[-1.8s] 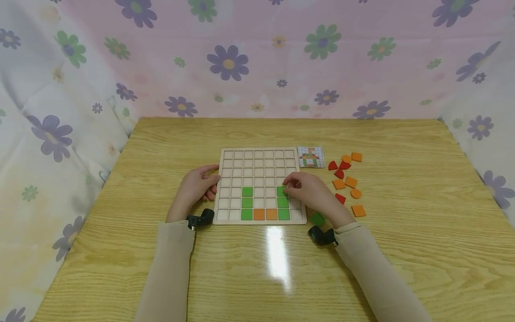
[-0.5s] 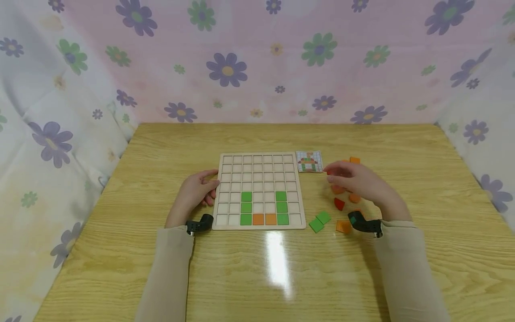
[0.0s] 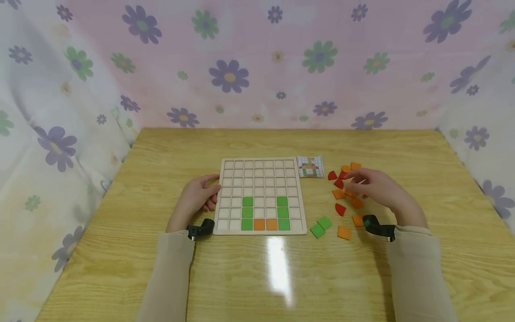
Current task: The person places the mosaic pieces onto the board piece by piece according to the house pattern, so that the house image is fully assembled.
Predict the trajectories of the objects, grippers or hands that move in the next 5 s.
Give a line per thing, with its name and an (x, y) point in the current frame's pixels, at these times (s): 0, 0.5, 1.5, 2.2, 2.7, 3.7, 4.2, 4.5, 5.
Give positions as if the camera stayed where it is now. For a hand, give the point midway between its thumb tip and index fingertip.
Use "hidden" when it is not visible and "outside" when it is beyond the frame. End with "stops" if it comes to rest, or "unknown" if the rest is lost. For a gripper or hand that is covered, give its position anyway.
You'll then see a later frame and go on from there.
orange square tile: (352, 193) (351, 191) (350, 193) (347, 184) (329, 181) (287, 190) (273, 183) (264, 183) (254, 188)
right hand: (350, 183) (353, 189) (353, 193) (350, 183) (331, 180) (292, 190) (279, 184) (270, 182) (258, 188)

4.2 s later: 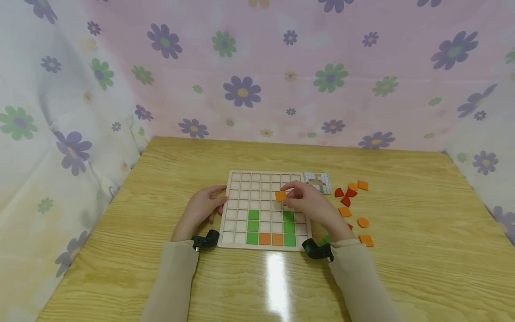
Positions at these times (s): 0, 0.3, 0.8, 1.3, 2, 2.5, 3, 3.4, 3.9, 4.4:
orange square tile: (281, 196) (272, 195) (261, 199) (258, 203) stops
right hand: (286, 197) (278, 194) (265, 200) (262, 203) (260, 204) (265, 197) (270, 198) (293, 191) (331, 187) (346, 197)

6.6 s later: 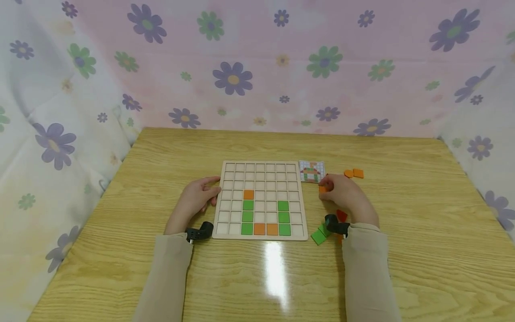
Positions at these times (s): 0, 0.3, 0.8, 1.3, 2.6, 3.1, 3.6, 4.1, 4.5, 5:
orange square tile: (323, 191) (321, 192) (317, 192) (308, 188) (281, 188) (274, 186) (264, 193) stops
right hand: (325, 191) (324, 193) (320, 195) (312, 190) (283, 188) (277, 188) (269, 194) stops

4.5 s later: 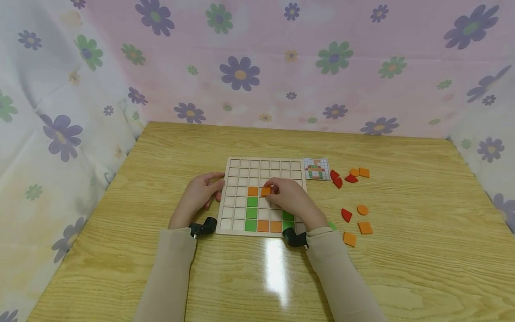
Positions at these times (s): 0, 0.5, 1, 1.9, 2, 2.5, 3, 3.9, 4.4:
right hand: (270, 193) (270, 193) (269, 193) (282, 184) (283, 183) (299, 201) (320, 224) (343, 236) (346, 240)

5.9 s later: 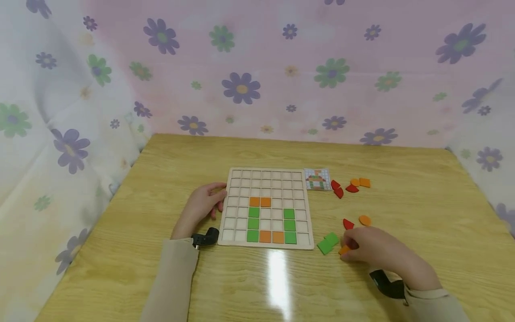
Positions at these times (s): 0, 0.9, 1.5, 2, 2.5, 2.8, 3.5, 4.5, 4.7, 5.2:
orange square tile: (345, 251) (323, 256) (306, 229) (291, 212) (281, 202) stops
right hand: (349, 256) (330, 253) (307, 231) (294, 212) (286, 202) (284, 202) (281, 204) (302, 209) (314, 213) (348, 219)

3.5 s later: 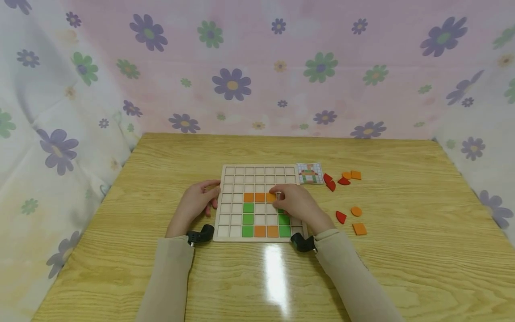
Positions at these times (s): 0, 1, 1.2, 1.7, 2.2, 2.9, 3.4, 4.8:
orange square tile: (360, 229) (360, 229) (360, 229) (360, 229) (360, 229) (360, 229) (360, 227) (336, 216)
right hand: (275, 200) (296, 203) (307, 206) (340, 212) (359, 220) (366, 229) (365, 228) (341, 216)

